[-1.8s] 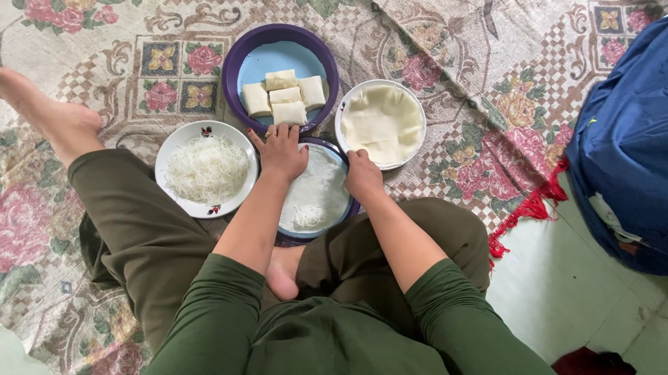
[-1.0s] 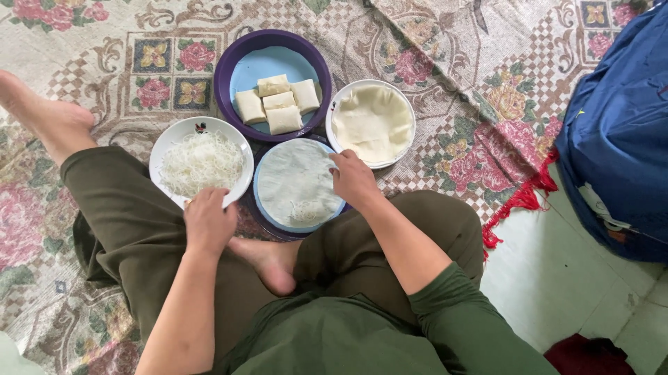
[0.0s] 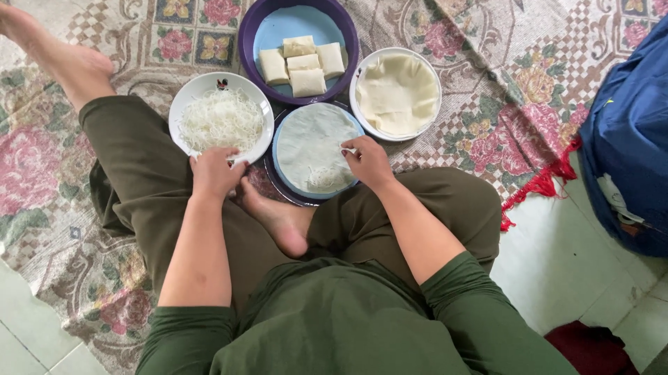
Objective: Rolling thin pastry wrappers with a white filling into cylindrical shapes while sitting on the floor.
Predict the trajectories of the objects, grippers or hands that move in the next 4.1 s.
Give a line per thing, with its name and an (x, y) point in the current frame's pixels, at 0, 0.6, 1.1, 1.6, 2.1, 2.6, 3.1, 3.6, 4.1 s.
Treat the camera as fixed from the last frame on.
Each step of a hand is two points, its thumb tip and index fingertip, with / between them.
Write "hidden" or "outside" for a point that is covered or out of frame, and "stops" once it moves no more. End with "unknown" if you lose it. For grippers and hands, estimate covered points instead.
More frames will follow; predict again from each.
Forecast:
pinch of white shredded filling: hidden hidden (210, 121) (204, 100) (213, 106) (210, 74) (292, 112) (314, 171) (320, 172)
left hand: (240, 164)/(239, 153) (220, 143)/(219, 138) (210, 117)/(211, 116) (202, 95)/(203, 88) (206, 106)/(207, 104) (198, 67)/(197, 62) (282, 114)/(289, 104) (308, 169)/(314, 166) (314, 172)/(314, 175)
right hand: (346, 153)/(344, 147) (346, 154)/(343, 151) (345, 154)/(341, 152) (343, 155)/(342, 153) (344, 158)/(342, 154) (345, 160)/(343, 156) (349, 152)/(346, 147) (345, 153)/(342, 152) (337, 163)/(332, 159)

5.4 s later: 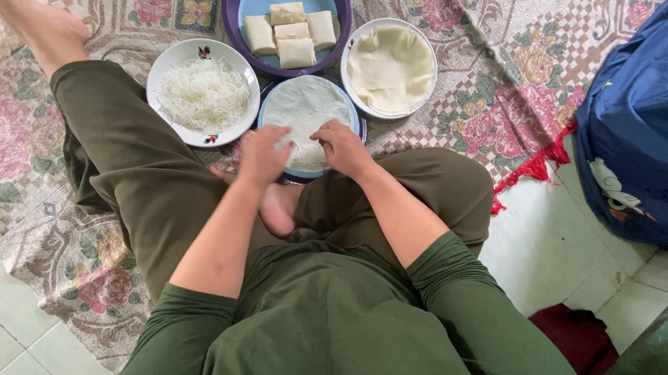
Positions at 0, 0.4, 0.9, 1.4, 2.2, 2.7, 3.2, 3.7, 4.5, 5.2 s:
pinch of white shredded filling: hidden hidden (206, 97) (195, 80) (238, 93) (311, 149) hidden hidden hidden hidden
left hand: (291, 145)/(294, 130) (215, 109)/(209, 97) (207, 97)/(208, 91) (191, 87)/(191, 73) (236, 98)/(238, 85) (306, 152)/(310, 148) (265, 132)/(269, 127) (199, 122)/(200, 114) (196, 119)/(197, 112) (201, 122)/(199, 117)
right hand: (324, 139)/(312, 139) (327, 135)/(322, 135) (327, 137)/(321, 136) (325, 135)/(322, 134) (325, 134)/(319, 133) (329, 127)/(325, 125) (332, 134)/(326, 129) (335, 137)/(335, 141) (331, 145)/(330, 149) (333, 142)/(330, 135)

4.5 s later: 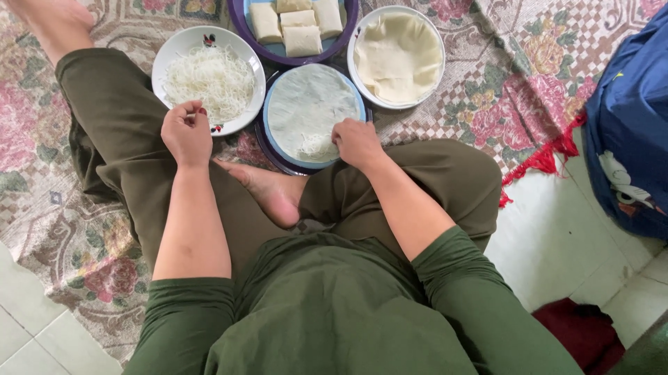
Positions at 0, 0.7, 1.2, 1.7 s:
left hand: (201, 112)/(203, 105) (207, 115)/(204, 110) (222, 111)/(221, 111) (193, 82)/(193, 74)
right hand: (338, 138)/(336, 142) (340, 135)/(336, 128) (336, 131)/(333, 123) (334, 128)/(331, 120)

